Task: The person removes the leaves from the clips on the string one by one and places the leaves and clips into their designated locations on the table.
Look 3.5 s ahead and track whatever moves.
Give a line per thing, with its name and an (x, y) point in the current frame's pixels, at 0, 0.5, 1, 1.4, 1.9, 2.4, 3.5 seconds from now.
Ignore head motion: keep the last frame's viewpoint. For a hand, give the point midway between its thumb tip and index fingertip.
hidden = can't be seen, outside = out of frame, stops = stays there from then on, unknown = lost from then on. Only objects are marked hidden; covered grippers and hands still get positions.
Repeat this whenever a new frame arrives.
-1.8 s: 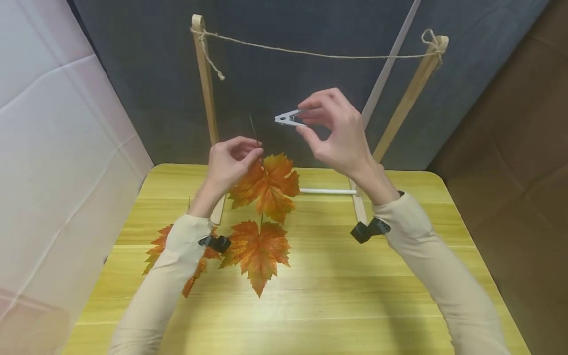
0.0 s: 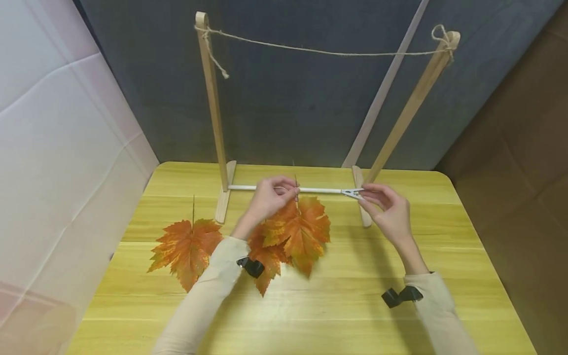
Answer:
orange maple leaf: (302, 230) (315, 243) (327, 247) (336, 250) (342, 251) stops
pale blue clothespin: (353, 193) (364, 206) (381, 219) (395, 232) (398, 252) (402, 259) (402, 259)
left hand: (287, 190) (301, 201) (314, 207) (321, 211) (329, 212) (330, 215) (322, 211)
right hand: (348, 194) (359, 208) (376, 221) (388, 235) (394, 253) (396, 258) (401, 250)

